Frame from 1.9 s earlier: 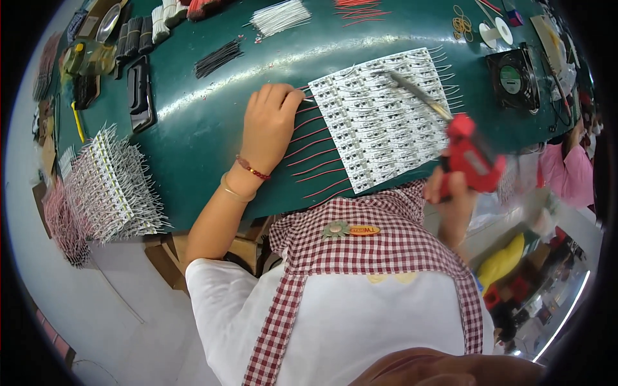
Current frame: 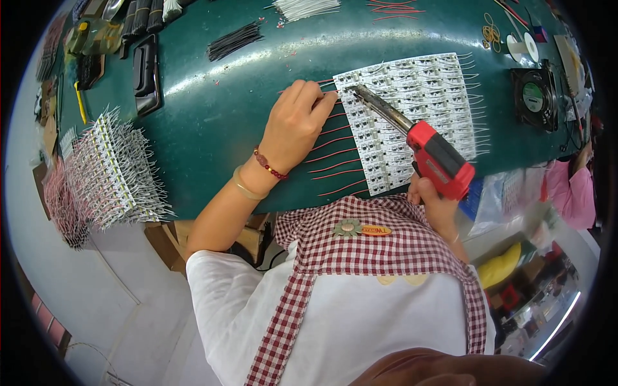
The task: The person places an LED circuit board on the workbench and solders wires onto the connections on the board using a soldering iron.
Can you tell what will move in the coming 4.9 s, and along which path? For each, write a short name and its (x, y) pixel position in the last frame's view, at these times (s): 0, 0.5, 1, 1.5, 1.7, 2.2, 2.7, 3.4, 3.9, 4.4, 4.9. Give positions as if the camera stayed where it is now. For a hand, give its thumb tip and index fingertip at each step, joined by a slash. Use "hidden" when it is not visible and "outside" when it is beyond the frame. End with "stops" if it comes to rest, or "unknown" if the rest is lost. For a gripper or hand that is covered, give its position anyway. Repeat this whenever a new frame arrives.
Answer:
red soldering gun: (430, 150) (425, 148) (433, 148) (433, 156) (432, 157) (427, 161) (434, 164) (431, 170) (429, 172) (431, 172) (431, 178)
small bunch of white wires: hidden (327, 85) (328, 85) (338, 103) (340, 104) (341, 104) (341, 104) (346, 115) (346, 115) (345, 117) (349, 126)
right hand: (414, 179)/(413, 179) (412, 176)/(411, 178) (424, 173)/(416, 176) (426, 188)/(417, 161) (424, 188)/(416, 162) (416, 190)/(413, 178) (422, 194)/(418, 172) (421, 199)/(416, 189) (417, 203)/(413, 184) (422, 204)/(417, 177) (421, 207)/(417, 197)

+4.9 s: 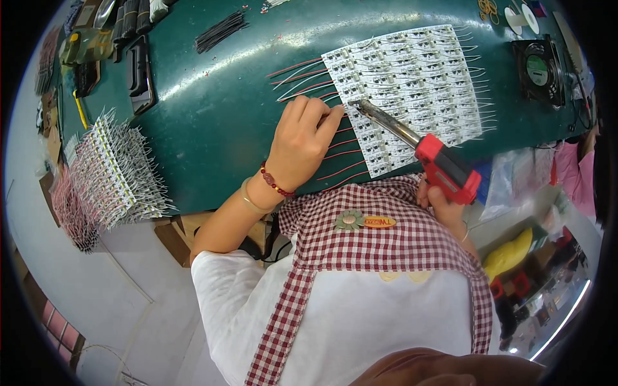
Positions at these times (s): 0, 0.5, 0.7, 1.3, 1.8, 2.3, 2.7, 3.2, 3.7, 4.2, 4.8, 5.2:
red soldering gun: (436, 157) (433, 159) (435, 162) (439, 164) (428, 163) (439, 170) (432, 169) (439, 173) (438, 173) (438, 180) stops
small bunch of white wires: (344, 106) (344, 106) (344, 106) (343, 107) (344, 106) (349, 116) (348, 117) (347, 116) (348, 116) (353, 128) stops
right hand: (426, 189)/(422, 179) (423, 191)/(420, 180) (419, 194)/(417, 178) (427, 200)/(423, 170) (414, 193)/(413, 180) (424, 199)/(421, 187) (417, 199)/(416, 187) (422, 203)/(419, 192) (420, 199)/(419, 188) (423, 206)/(422, 195) stops

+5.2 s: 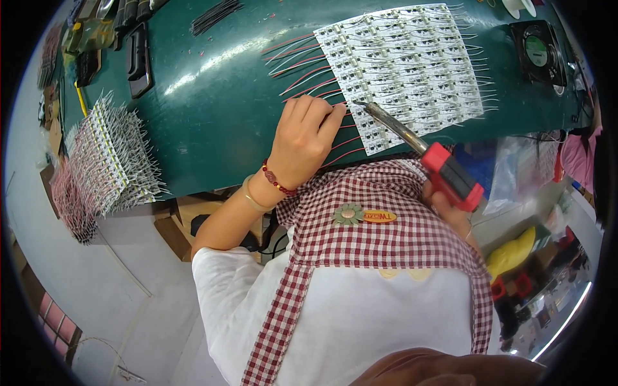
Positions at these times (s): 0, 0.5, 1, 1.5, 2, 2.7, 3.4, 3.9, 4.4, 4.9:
red soldering gun: (442, 165) (447, 164) (558, 182) (573, 149) (562, 119) (570, 133) (518, 164) (436, 155) (442, 157) (435, 158)
right hand: (427, 193)/(425, 180) (426, 193)/(427, 180) (545, 198)/(540, 161) (565, 140)/(561, 132) (553, 118)/(554, 127) (563, 124)/(556, 128) (504, 188)/(498, 157) (417, 182)/(419, 174) (424, 186)/(423, 179) (419, 186)/(419, 176)

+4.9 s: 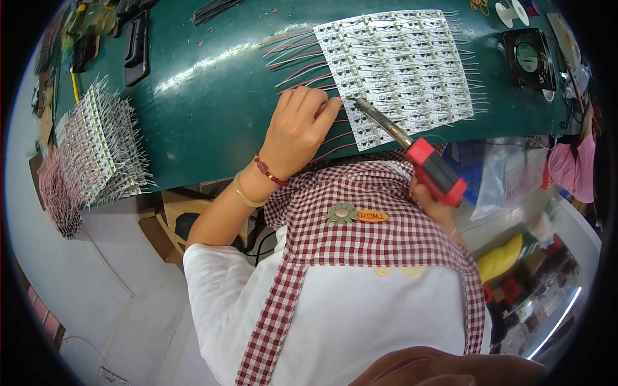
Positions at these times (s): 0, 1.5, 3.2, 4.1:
red soldering gun: (426, 160) (429, 172) (435, 177) (427, 178)
small bunch of white wires: (341, 98) (344, 111) (345, 126) (350, 124)
left hand: (322, 112)/(337, 100) (325, 125)/(340, 113) (325, 139)/(343, 126) (332, 136)/(346, 126)
right hand: (409, 187)/(409, 178) (413, 196)/(413, 185) (420, 202)/(418, 191) (415, 204)/(414, 194)

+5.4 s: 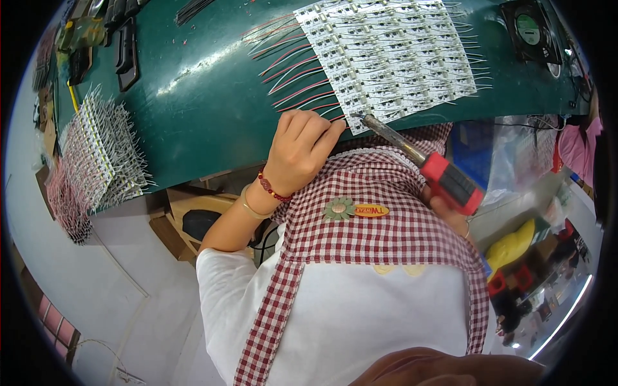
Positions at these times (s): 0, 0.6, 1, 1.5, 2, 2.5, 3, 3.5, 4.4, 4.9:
red soldering gun: (440, 173) (448, 171) (494, 149) (510, 155) (508, 149) (480, 164) (440, 176) stops
single white wire: hidden hidden hidden hidden outside (311, 30) (345, 128) stops
left hand: (326, 136)/(342, 123) (325, 135)/(341, 123) (304, 25)/(310, 17) outside outside (322, 107)/(335, 100) (325, 140)/(338, 133) (326, 139)/(340, 132) unknown
right hand: (425, 201)/(427, 190) (430, 201)/(428, 193) (486, 175)/(472, 143) (499, 177)/(488, 149) (494, 174)/(485, 141) (475, 196)/(462, 160) (430, 203)/(429, 190) (425, 206)/(426, 195) stops

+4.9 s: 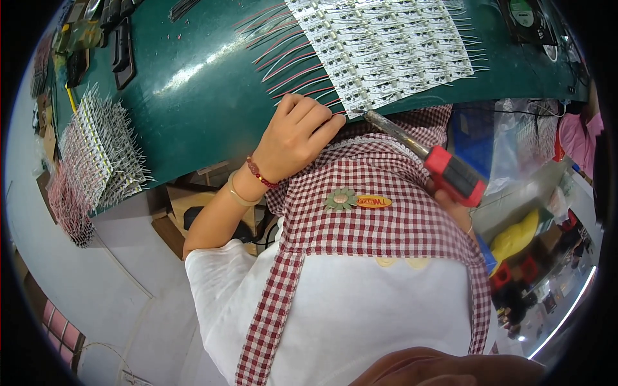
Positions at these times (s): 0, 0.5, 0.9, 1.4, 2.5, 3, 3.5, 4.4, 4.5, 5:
red soldering gun: (443, 166) (461, 155) (485, 139) (500, 127) (504, 69) (408, 51) (418, 59) (518, 77) (526, 80) (563, 97)
single white wire: (346, 114) (332, 117) (320, 120) stops
small bunch of black wires: hidden hidden outside outside outside (290, 16) stops
left hand: (327, 127)/(340, 119) (318, 119)/(333, 107) (200, 1)/outside outside (256, 7)/outside (280, 35)/(295, 18) (281, 36)/(295, 19) (282, 37)/(289, 24) (283, 37)/(290, 24) (281, 37)/(294, 21)
right hand: (430, 192)/(431, 181) (451, 184)/(442, 158) (478, 167)/(462, 136) (494, 156)/(477, 124) (501, 102)/(473, 68) (401, 80)/(396, 75) (405, 88)/(403, 82) unknown

